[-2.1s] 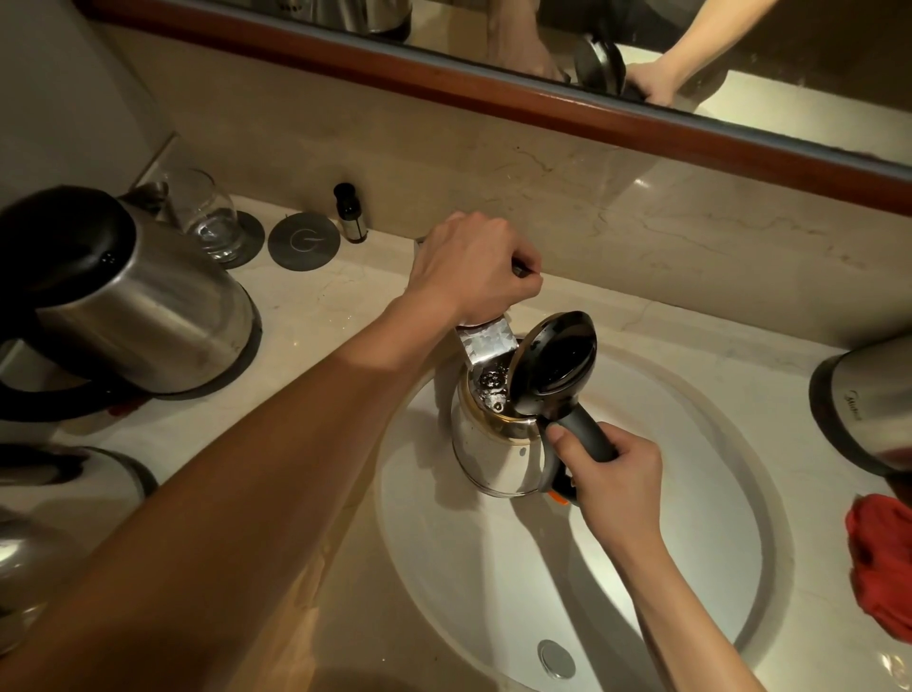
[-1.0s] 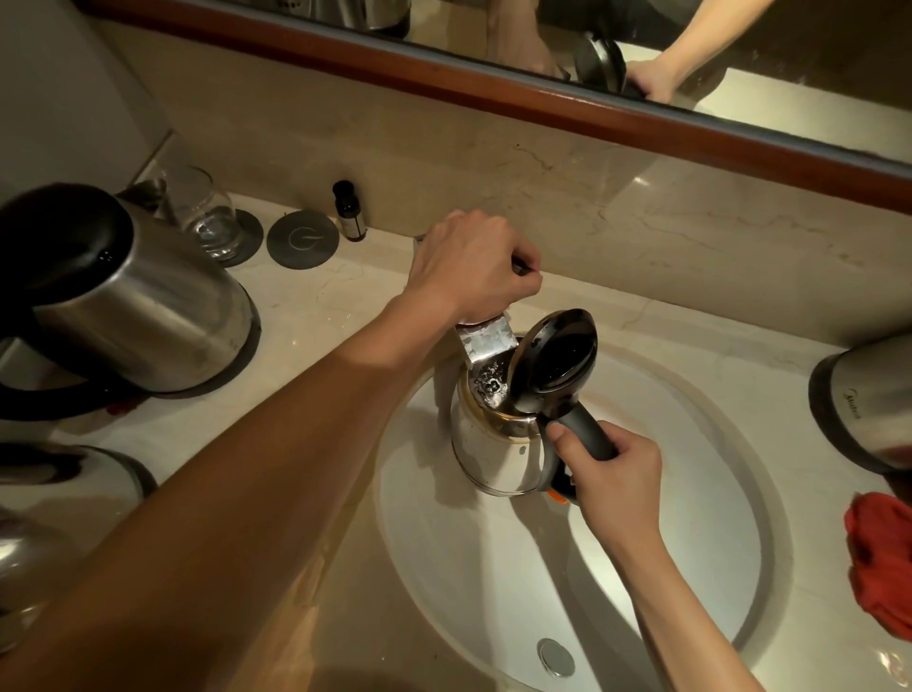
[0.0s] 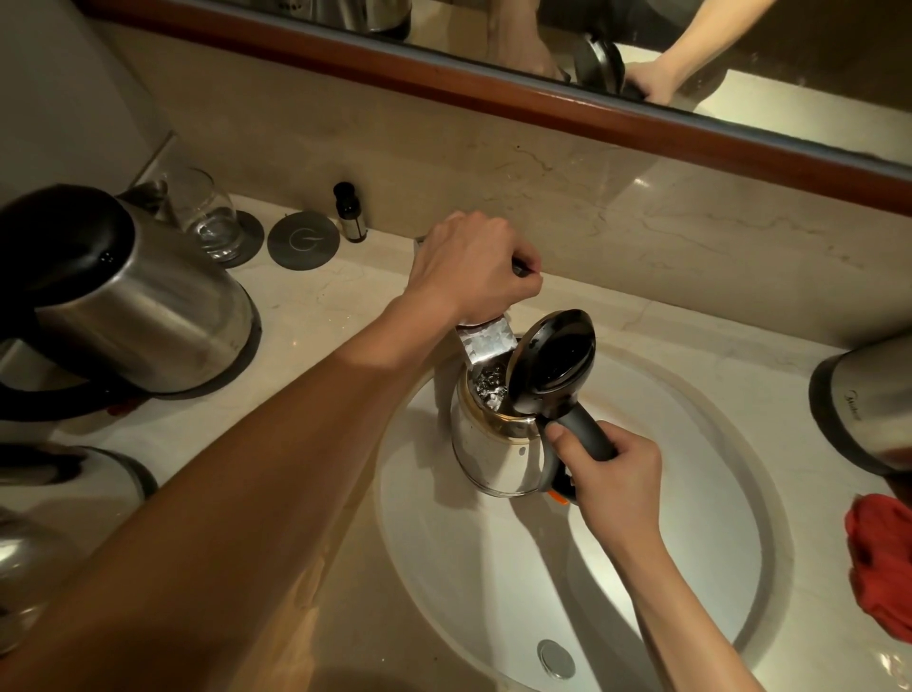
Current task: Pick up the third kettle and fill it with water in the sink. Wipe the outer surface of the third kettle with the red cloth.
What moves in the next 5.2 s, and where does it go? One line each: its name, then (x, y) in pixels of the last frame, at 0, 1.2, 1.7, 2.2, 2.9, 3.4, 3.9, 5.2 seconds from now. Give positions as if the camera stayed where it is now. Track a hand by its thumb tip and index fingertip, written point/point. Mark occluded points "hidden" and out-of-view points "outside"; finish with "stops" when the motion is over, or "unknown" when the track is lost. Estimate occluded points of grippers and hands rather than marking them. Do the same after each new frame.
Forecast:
shiny steel kettle with black lid: (509, 424) (509, 425) (516, 428) (626, 467) outside hidden hidden outside
chrome faucet handle: (519, 267) (516, 265) (511, 276) (499, 273) stops
left hand: (537, 261)/(537, 261) (530, 271)/(527, 277) (546, 281)/(536, 267) (590, 489)/(557, 337) unknown
right hand: (550, 428)/(576, 466) (551, 431)/(576, 469) (556, 435)/(579, 472) (683, 504)/(693, 537) outside outside unknown

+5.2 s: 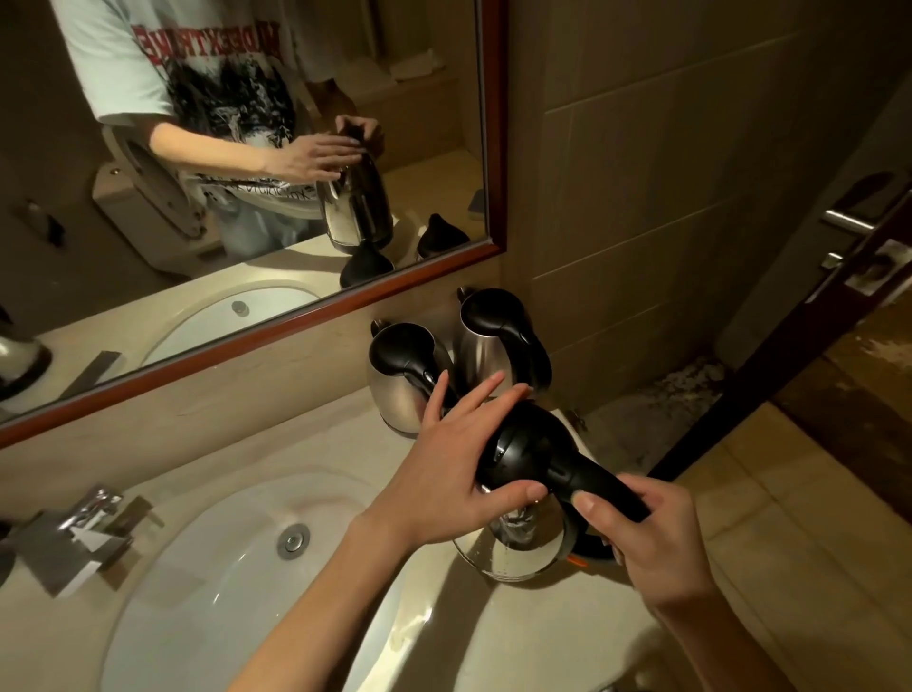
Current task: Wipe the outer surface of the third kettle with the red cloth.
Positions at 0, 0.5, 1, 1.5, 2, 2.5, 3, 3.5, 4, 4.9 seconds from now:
shiny steel kettle with black lid: (522, 488) (542, 473) (559, 501) (569, 460) (577, 414) (558, 431) (534, 434) (522, 442) (511, 428) (545, 437)
red cloth: hidden (450, 488) (462, 490) (486, 443) (461, 470) (442, 487) (460, 412) (468, 406) (465, 483) (466, 448)
left hand: (547, 476)/(526, 376) (438, 469)/(431, 452) (453, 474)/(454, 465) (498, 448)/(478, 401) (430, 466)/(432, 447) (417, 484)/(416, 459) (448, 440)/(438, 391) (542, 433)/(533, 394) (446, 499)/(430, 468) (464, 429)/(455, 419)
right hand: (572, 501)/(578, 515) (604, 473)/(619, 504) (605, 493)/(624, 526) (624, 476)/(644, 523) (613, 470)/(655, 512) (606, 474)/(630, 522) (547, 460)/(579, 505) (510, 495)/(534, 492) (520, 452)/(546, 483) (556, 446)/(567, 464)

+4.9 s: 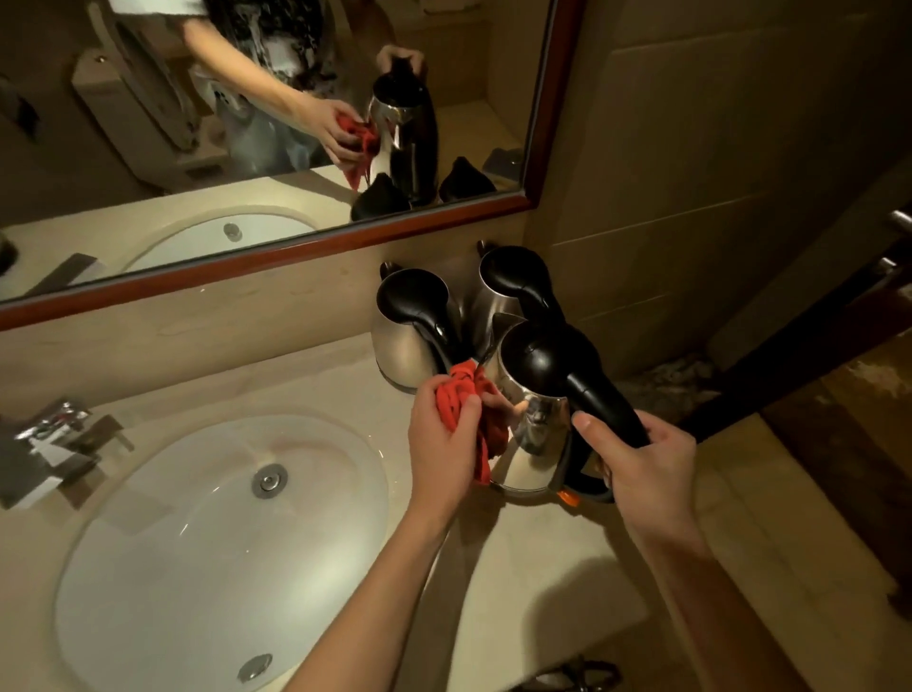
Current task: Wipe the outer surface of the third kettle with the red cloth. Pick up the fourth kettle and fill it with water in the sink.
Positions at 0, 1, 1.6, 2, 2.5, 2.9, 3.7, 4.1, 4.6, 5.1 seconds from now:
red cloth: (467, 410) (474, 416) (443, 455) stops
shiny steel kettle with black lid: hidden hidden hidden outside outside outside outside (30, 587) (228, 503) (209, 507)
left hand: (479, 389)/(469, 377) (493, 410)/(493, 383) (464, 483)/(431, 416) (159, 629)/(96, 575) outside outside outside outside (239, 553)/(206, 488) (153, 465)/(147, 439)
right hand: (576, 418)/(586, 439) (576, 439)/(588, 458) (493, 490)/(521, 453) (224, 625)/(269, 534) outside outside outside outside (219, 509)/(208, 528) (166, 517)/(202, 524)

